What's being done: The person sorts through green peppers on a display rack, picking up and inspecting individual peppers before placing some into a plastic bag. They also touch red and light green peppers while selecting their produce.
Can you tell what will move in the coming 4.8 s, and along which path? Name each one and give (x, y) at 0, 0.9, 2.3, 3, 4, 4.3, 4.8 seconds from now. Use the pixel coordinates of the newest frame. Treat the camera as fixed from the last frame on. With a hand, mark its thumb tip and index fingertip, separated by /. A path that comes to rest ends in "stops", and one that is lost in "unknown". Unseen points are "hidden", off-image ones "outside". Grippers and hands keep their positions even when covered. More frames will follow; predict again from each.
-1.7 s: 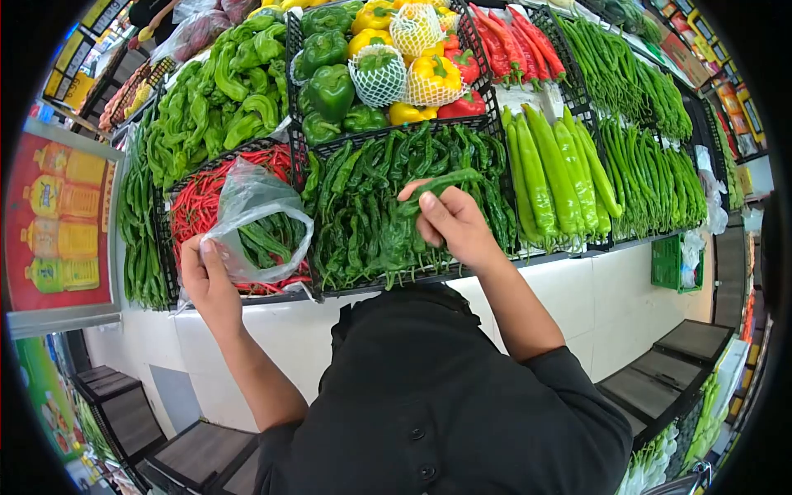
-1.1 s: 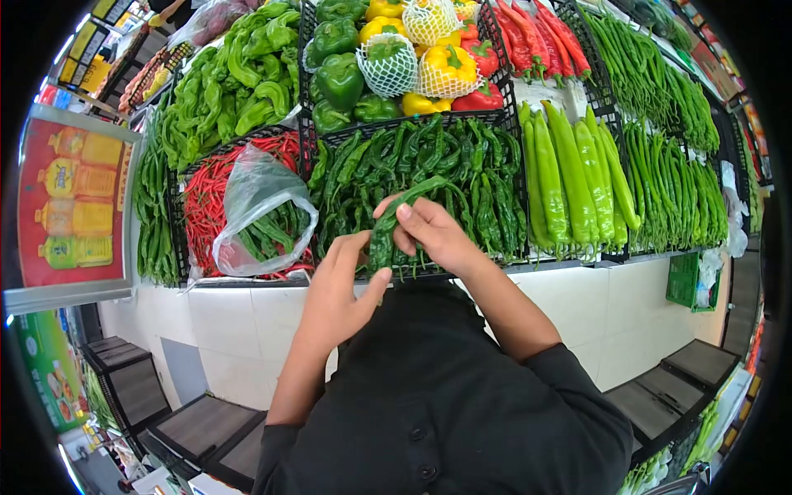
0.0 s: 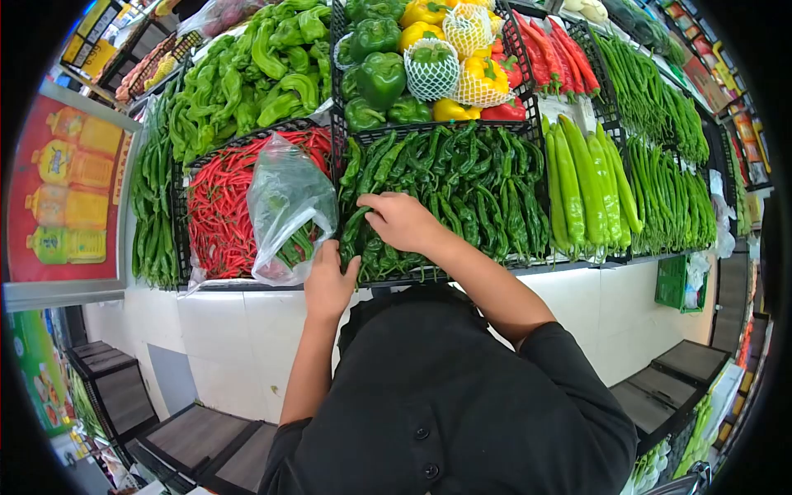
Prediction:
dark green pepper: hidden hidden (347, 223) (377, 233) (369, 224) hidden hidden
left hand: (356, 261)/(337, 248) (356, 262)/(331, 237) (345, 278)/(347, 280) (372, 270)/(362, 252) (368, 260)/(353, 248) (354, 288)/(345, 274) (336, 285)/(337, 277)
right hand: (368, 215)/(360, 200) (364, 215)/(359, 205) (348, 238)/(349, 228) (402, 204)/(389, 204) (391, 206)/(385, 193) (375, 213)/(366, 203) (320, 250)/(318, 239)

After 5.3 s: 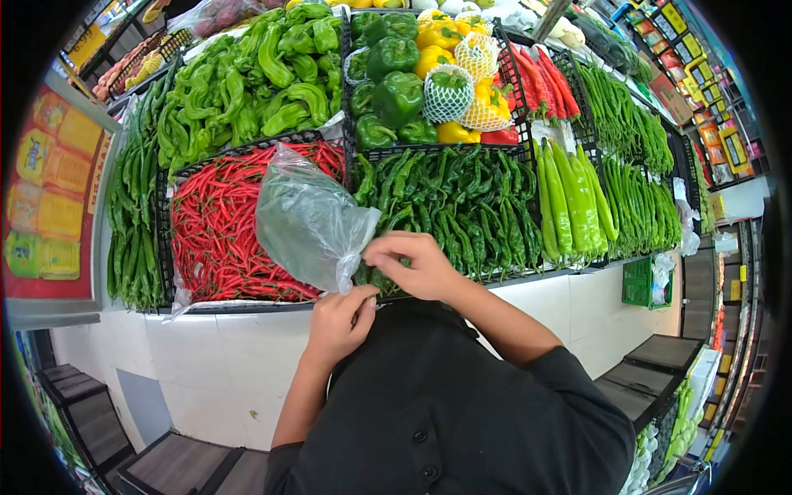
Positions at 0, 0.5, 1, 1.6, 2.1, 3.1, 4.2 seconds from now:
dark green pepper: (375, 270) (406, 284) (431, 259) (397, 253) (396, 253) (387, 251) hidden
left hand: (372, 300)/(373, 290) (416, 288)/(420, 290) (425, 281)/(411, 273) (391, 289)/(385, 264) (388, 287)/(386, 273) (377, 290)/(376, 272) (337, 290)/(313, 260)
right hand: (377, 260)/(369, 258) (440, 334)/(431, 332) (444, 269)/(433, 242) (414, 235)/(409, 223) (409, 237)/(403, 225) (405, 251)/(401, 245) (320, 243)/(313, 226)

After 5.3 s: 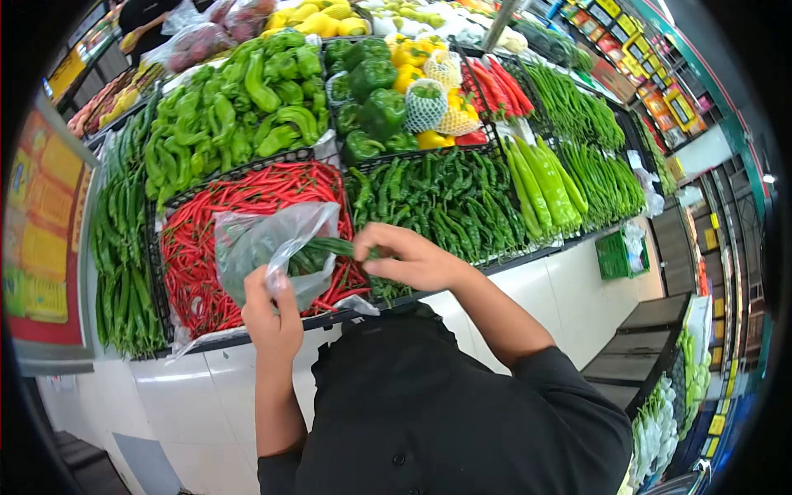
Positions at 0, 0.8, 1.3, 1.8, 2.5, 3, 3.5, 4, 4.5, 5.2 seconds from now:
dark green pepper: (337, 247) (414, 270) hidden hidden hidden hidden hidden hidden hidden hidden
long curved dark green pepper: hidden hidden hidden hidden hidden hidden hidden (327, 223) (497, 210) (437, 233)
left hand: (281, 278)/(273, 265) (430, 303)/(433, 291) (419, 293)/(420, 257) (409, 277)/(416, 240) (412, 283)/(418, 238) (405, 336)/(408, 297) (363, 324)/(366, 294) (363, 309)/(374, 289) (387, 303)/(402, 289) (372, 315)/(383, 304)
right hand: (369, 269)/(361, 261) (426, 277)/(422, 268) (444, 270)/(443, 243) (434, 270)/(431, 237) (431, 268)/(428, 236) (394, 283)/(380, 260) (314, 257)/(311, 246) (329, 234)/(318, 206) (511, 241)/(508, 224) (440, 257)/(441, 234)

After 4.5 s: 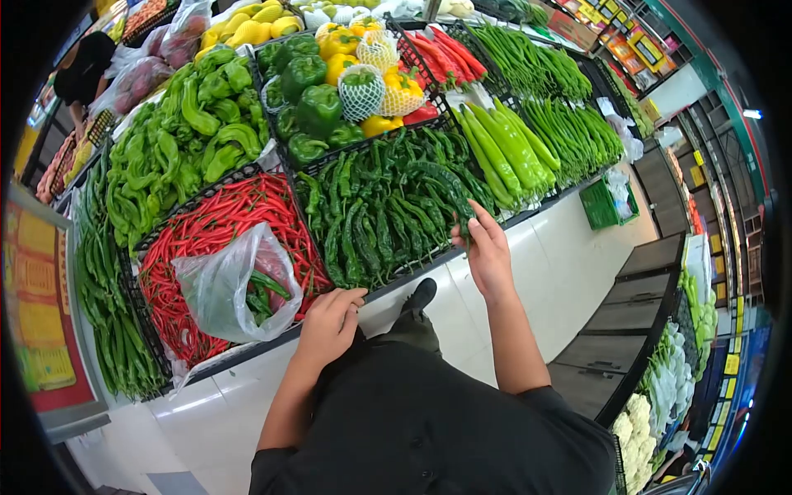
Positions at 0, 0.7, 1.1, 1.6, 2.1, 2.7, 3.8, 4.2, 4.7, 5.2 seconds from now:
long curved dark green pepper: (450, 188) (392, 224) (391, 228) hidden hidden hidden hidden hidden hidden hidden
dark green pepper: hidden hidden hidden hidden hidden (307, 283) (441, 214) (413, 209) (428, 190) hidden
left hand: (350, 307)/(361, 290) (337, 321)/(346, 309) (344, 316)/(354, 305) (320, 338)/(327, 321) (308, 368)/(314, 354) (326, 358)/(330, 340) (405, 300)/(403, 286) (398, 280)/(398, 266) (396, 242)/(394, 218) (401, 241)/(398, 211)
right hand: (471, 219)/(465, 201) (399, 248)/(395, 225) (402, 253)/(397, 232) (361, 256)/(349, 247) (274, 292)/(251, 267) (327, 283)/(320, 275) (436, 241)/(438, 250) (415, 230)/(423, 217) (435, 205)/(436, 174) (394, 164)/(394, 154)

